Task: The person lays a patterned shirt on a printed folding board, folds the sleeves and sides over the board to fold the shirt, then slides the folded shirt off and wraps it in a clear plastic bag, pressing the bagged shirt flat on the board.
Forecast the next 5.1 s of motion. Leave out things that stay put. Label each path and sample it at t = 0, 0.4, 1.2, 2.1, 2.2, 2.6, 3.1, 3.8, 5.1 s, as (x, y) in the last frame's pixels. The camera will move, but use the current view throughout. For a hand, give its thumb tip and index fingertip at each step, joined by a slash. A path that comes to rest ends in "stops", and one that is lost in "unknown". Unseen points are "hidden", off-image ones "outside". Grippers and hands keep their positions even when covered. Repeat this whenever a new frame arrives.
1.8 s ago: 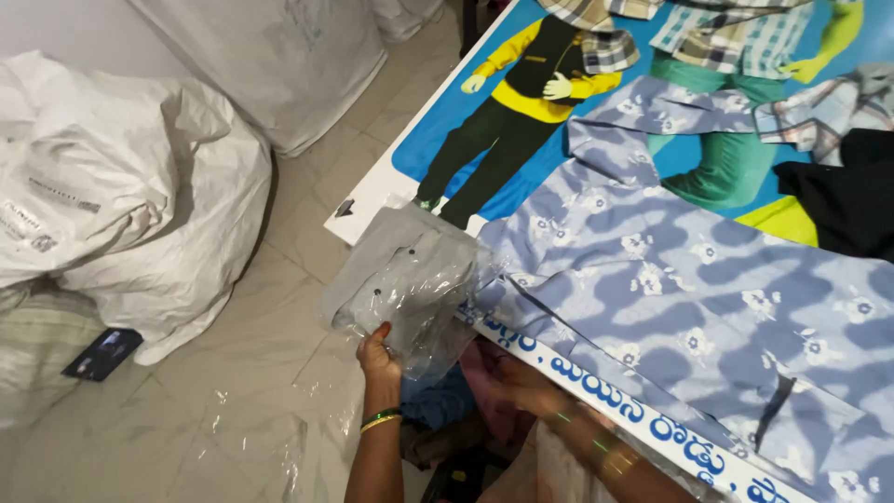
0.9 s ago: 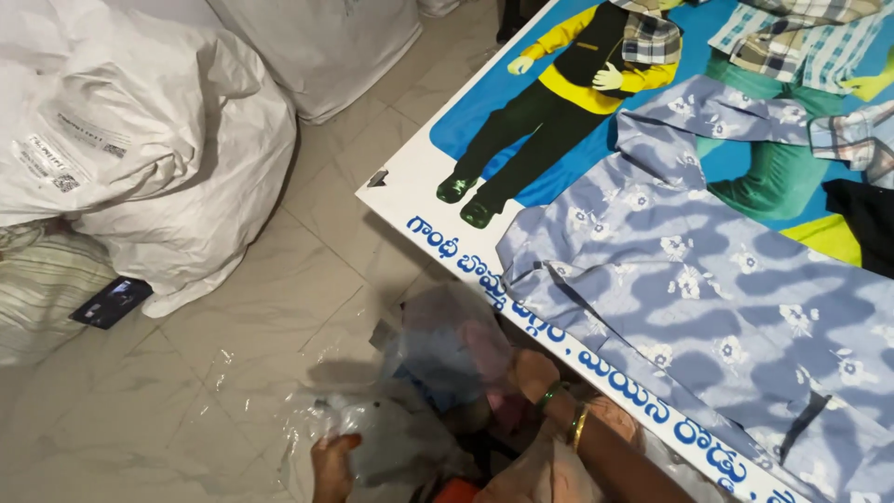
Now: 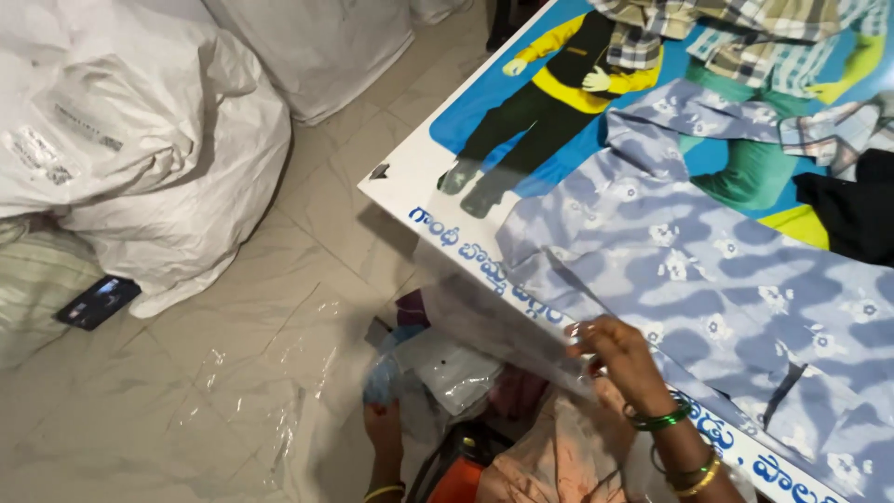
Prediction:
blue floral patterned shirt: (719, 293) (719, 293) (719, 293) (719, 293) (719, 293) (705, 330) (687, 329) (680, 330) (702, 337)
empty clear plastic bag: (496, 293) (473, 354) (565, 438) (653, 490) (661, 475) (594, 415) stops
left hand: (397, 394)/(384, 402) (414, 347)/(409, 331) (535, 392)/(537, 382) (657, 470)/(657, 443) (669, 424)/(665, 406) (582, 338)/(592, 302) (568, 239)/(566, 240) (584, 274)/(567, 274) (531, 322)/(551, 300)
right hand: (597, 328)/(582, 330) (562, 347)/(557, 357) (670, 502)/(677, 460) outside/(796, 500) (817, 492)/(825, 481) (785, 436)/(820, 426) (884, 482)/outside (891, 502)/outside unknown

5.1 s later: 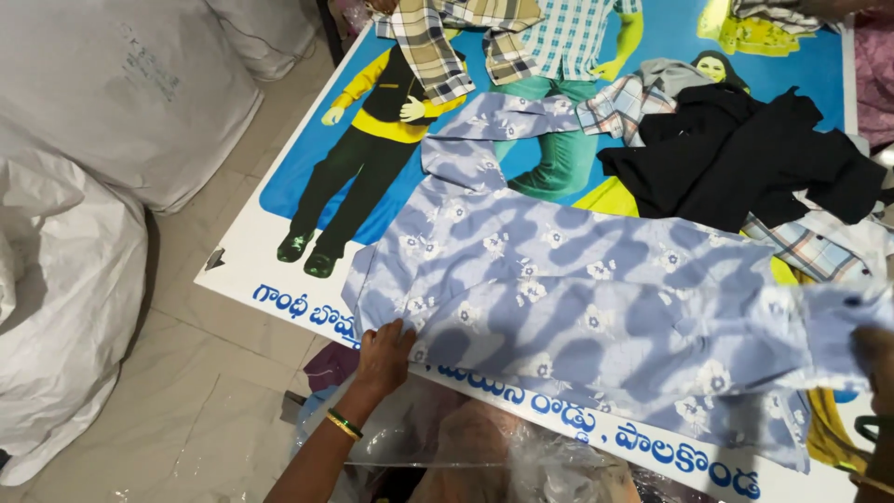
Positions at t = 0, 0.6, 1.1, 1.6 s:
left hand: (402, 356)/(412, 329) (445, 302)/(448, 290) (476, 307)/(472, 293) (483, 338)/(483, 302)

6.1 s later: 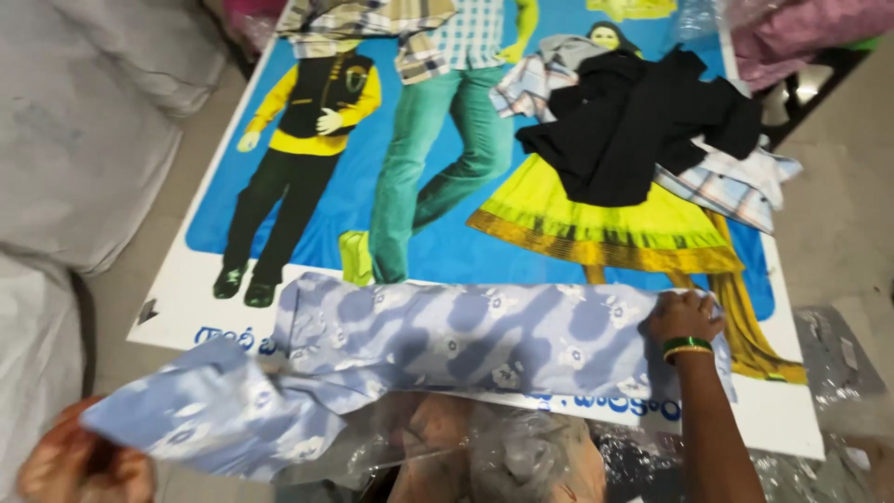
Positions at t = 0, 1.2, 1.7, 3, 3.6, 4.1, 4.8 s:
blue floral patterned shirt: (489, 340) (465, 372) (479, 359) (491, 344) (490, 338) (495, 348) (488, 316)
right hand: (640, 320)/(658, 292) (513, 386)/(515, 389) (667, 313)/(668, 307) (683, 303)/(689, 303) (611, 317)/(623, 295) (636, 325)/(656, 304) (513, 318)/(524, 290)

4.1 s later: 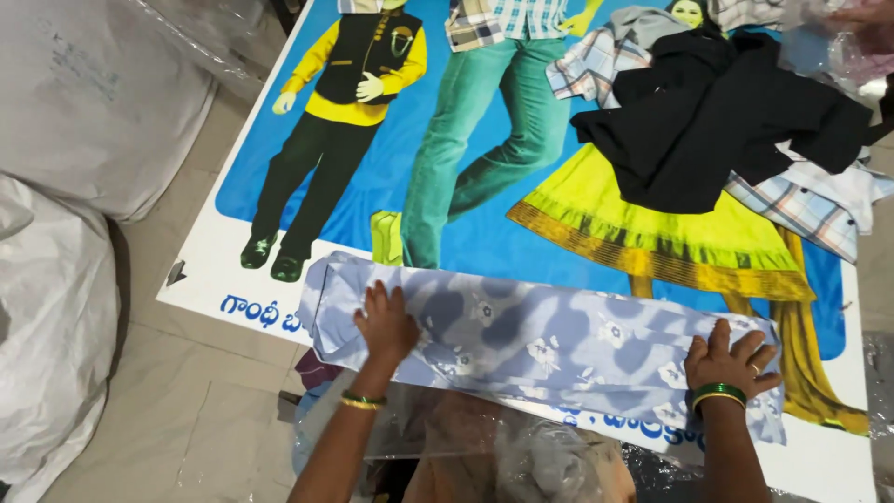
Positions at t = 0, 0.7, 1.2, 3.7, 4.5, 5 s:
blue floral patterned shirt: (538, 347) (535, 312) (536, 316) (539, 275) stops
left hand: (415, 320)/(404, 290) (476, 322)/(464, 286) (420, 283)/(375, 244) unknown
right hand: (695, 340)/(720, 320) (560, 316)/(575, 288) (595, 315)/(627, 290) unknown

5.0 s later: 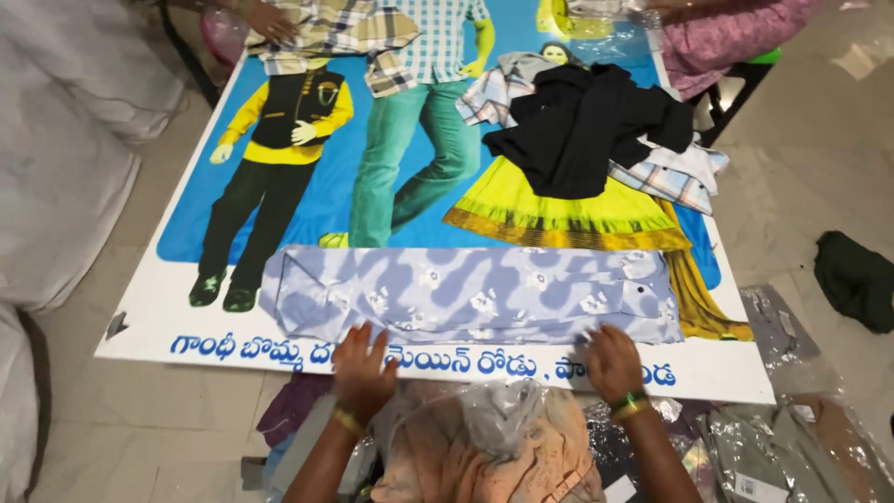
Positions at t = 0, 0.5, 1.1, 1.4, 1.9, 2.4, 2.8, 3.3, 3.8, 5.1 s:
blue floral patterned shirt: (475, 295) (475, 295) (464, 303) (469, 312) (469, 311) (464, 316) (464, 313) (460, 313) (464, 304) (457, 294)
left hand: (393, 361)/(382, 334) (408, 350)/(403, 318) (429, 280)/(402, 254) (381, 284)/(343, 262) (371, 282)/(333, 268) (371, 285)/(334, 270) (370, 285)/(334, 269) (371, 281)/(335, 265) (386, 279)/(360, 258) (410, 314)/(391, 287)
right hand: (588, 351)/(590, 333) (540, 339)/(543, 315) (489, 276)/(502, 255) (589, 271)/(611, 257) (615, 266)/(646, 258) (664, 266)/(667, 270) (658, 276)/(662, 274) (627, 257)/(642, 250) (591, 273)/(610, 256) (670, 352)/(664, 350)

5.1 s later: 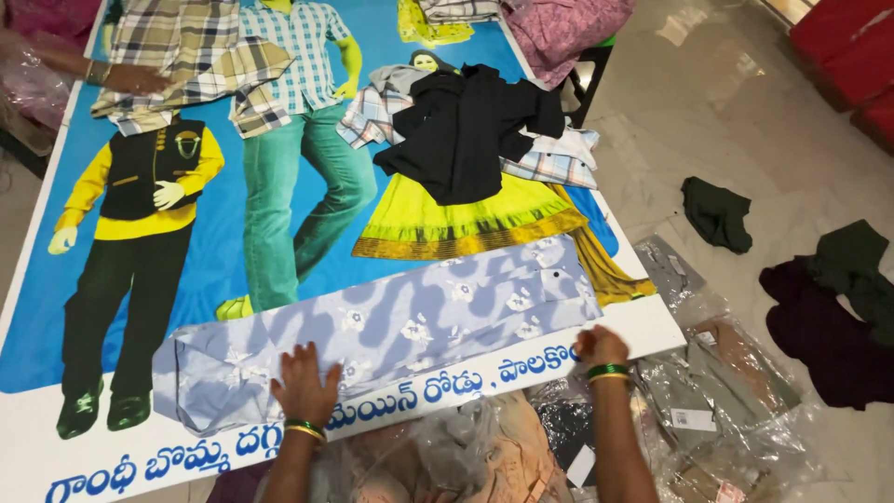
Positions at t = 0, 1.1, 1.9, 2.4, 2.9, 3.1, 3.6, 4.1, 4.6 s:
blue floral patterned shirt: (384, 331) (390, 326) (334, 356) (328, 356) (330, 355) (333, 360) (405, 328) stops
left hand: (339, 368)/(311, 345) (362, 400)/(331, 362) (330, 352)/(341, 343) (345, 355)/(351, 348) (306, 357)/(348, 344) (322, 332)/(363, 311) (389, 349)/(376, 341) (485, 290)/(482, 283) (348, 395)/(335, 368)
right hand: (596, 326)/(591, 326) (549, 295)/(554, 292) (396, 405)/(378, 384) (437, 347)/(425, 336) (380, 411)/(363, 383) (435, 349)/(437, 343) (577, 326)/(584, 331) (465, 310)/(497, 280) (584, 315)/(591, 319)

